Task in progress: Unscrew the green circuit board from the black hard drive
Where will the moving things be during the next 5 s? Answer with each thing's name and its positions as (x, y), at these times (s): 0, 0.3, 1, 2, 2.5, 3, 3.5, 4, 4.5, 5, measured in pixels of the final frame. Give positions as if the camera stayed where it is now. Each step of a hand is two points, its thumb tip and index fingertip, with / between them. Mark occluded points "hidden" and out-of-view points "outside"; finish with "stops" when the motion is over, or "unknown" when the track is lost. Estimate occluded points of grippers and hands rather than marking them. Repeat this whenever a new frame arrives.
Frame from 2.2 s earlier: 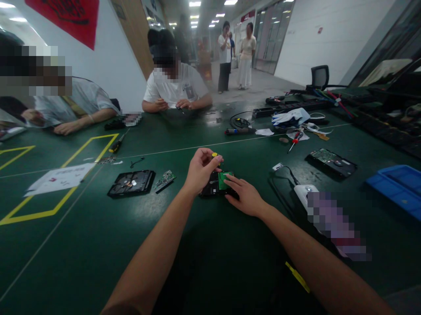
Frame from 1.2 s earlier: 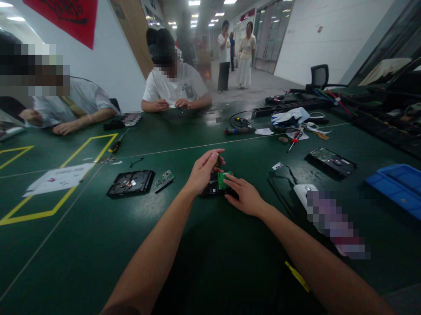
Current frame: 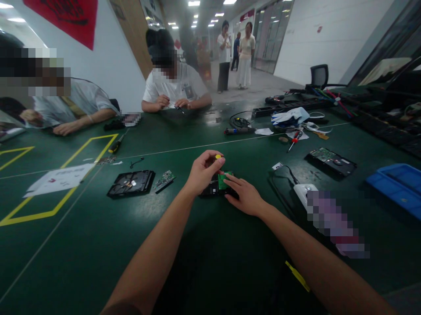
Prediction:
left hand: (224, 159)/(223, 156) (227, 164)/(220, 159) (221, 157)/(224, 158) (214, 155)/(223, 154) (221, 156)/(224, 153) (222, 157)/(225, 152) (224, 160)/(222, 159) (216, 153)/(223, 156) (223, 159)/(222, 154) (220, 157)/(219, 157)

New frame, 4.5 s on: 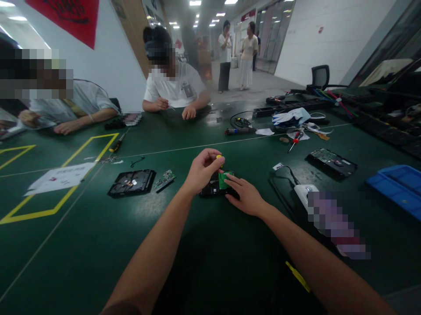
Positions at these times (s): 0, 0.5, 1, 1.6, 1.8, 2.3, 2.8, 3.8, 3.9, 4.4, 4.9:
left hand: (224, 159)/(223, 154) (221, 156)/(220, 157) (222, 157)/(226, 157) (216, 153)/(225, 155) (222, 155)/(224, 157) (224, 158)/(224, 155) (224, 158)/(226, 156) (225, 159)/(220, 159) (225, 159)/(219, 159) (218, 157)/(224, 158) (216, 154)/(225, 153)

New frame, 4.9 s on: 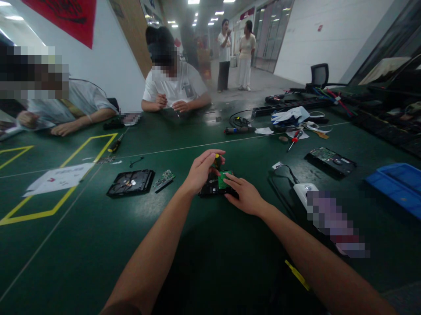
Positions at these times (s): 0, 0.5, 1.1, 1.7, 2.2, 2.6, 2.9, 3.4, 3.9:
left hand: (216, 154)/(224, 153) (223, 158)/(223, 158) (222, 157)/(220, 158) (218, 154)/(223, 157) (221, 155)/(224, 153) (214, 151)/(219, 152) (220, 155)/(216, 156) (218, 155)/(222, 154) (220, 154)/(222, 156)

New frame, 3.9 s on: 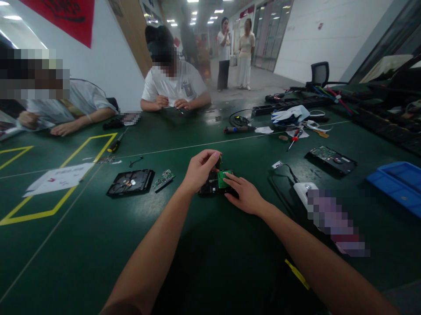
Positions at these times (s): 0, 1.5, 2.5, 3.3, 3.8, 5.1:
left hand: (219, 153)/(222, 155) (220, 155)/(224, 157) (220, 156)/(224, 152) (218, 156)/(224, 147) (222, 158)/(222, 153) (219, 158)/(224, 147)

